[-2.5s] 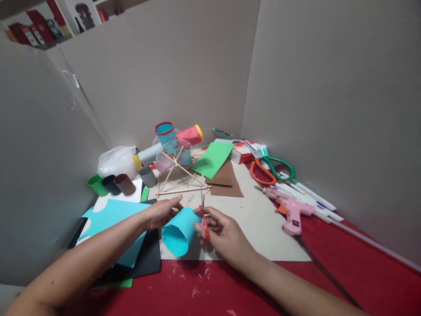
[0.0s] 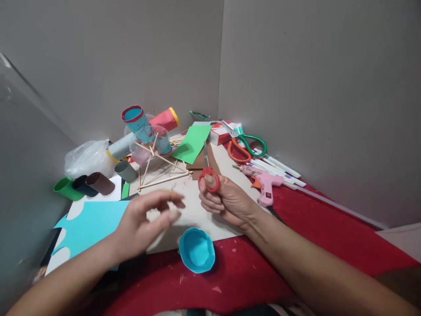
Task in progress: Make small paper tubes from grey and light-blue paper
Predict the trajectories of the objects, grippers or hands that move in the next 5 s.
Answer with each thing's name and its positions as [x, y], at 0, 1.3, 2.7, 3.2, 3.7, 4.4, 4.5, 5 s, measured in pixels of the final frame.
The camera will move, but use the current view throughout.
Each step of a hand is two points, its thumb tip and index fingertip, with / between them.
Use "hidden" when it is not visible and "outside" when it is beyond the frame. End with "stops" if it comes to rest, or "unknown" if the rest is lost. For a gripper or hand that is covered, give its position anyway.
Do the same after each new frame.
light-blue paper tube: [197, 250] [164, 185] [172, 243] [151, 229] [159, 225] [162, 244] [162, 245] [157, 227]
small red scissors: [209, 175] [199, 185] [188, 204] [190, 202] [184, 209] [183, 214] [184, 216] [189, 211]
left hand: [185, 215]/[189, 203] [161, 206]/[167, 199] [160, 207]/[173, 212] [151, 198]/[166, 207] [152, 200]/[164, 205] [163, 212]/[182, 228] [163, 213]/[182, 229] [153, 204]/[165, 208]
right hand: [203, 178]/[203, 194] [185, 194]/[188, 197] [176, 210]/[184, 218] [174, 212]/[197, 216] [170, 220]/[187, 224] [169, 227]/[185, 230] [170, 228]/[187, 230] [174, 222]/[189, 226]

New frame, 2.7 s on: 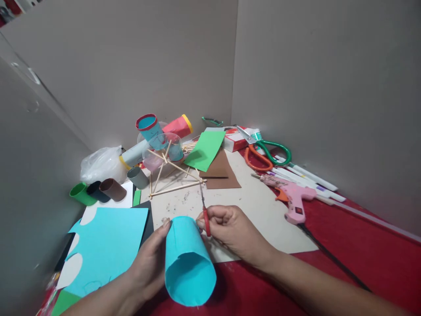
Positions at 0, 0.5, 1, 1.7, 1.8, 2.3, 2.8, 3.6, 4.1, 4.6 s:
light-blue paper tube: [188, 260] [163, 240] [170, 236] [174, 257] [174, 258] [168, 238] [177, 250] [167, 238] [166, 239] [168, 243]
small red scissors: [206, 217] [208, 215] [201, 222] [200, 228] [201, 230] [206, 225] [205, 224] [200, 244] [195, 241] [200, 244]
left hand: [176, 219]/[190, 225] [164, 207]/[180, 218] [165, 209]/[177, 215] [177, 223]/[198, 243] [177, 224]/[198, 243] [166, 213]/[178, 219] [173, 219]/[197, 235] [164, 211]/[180, 221] [164, 209]/[177, 217] [167, 211]/[184, 221]
right hand: [193, 223]/[202, 233] [191, 225]/[216, 232] [186, 234]/[204, 238] [186, 242]/[203, 246] [186, 244]/[204, 246] [190, 236]/[206, 242] [190, 237]/[204, 239] [190, 256]/[216, 267] [186, 248]/[213, 266] [188, 257]/[216, 263]

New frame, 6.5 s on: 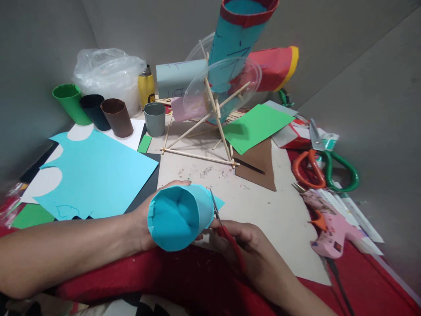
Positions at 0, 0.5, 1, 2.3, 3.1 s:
light-blue paper tube: hidden hidden [179, 221] [164, 173] [164, 177]
small red scissors: [225, 233] [225, 231] [227, 232] [244, 191] [234, 200]
large scissors with orange and green handles: [321, 163] [321, 163] [321, 163] [321, 163] [312, 153]
right hand: [204, 243]/[226, 263] [207, 237]/[219, 263] [208, 243]/[233, 261] [238, 200]/[253, 209] [313, 164]/[320, 159]

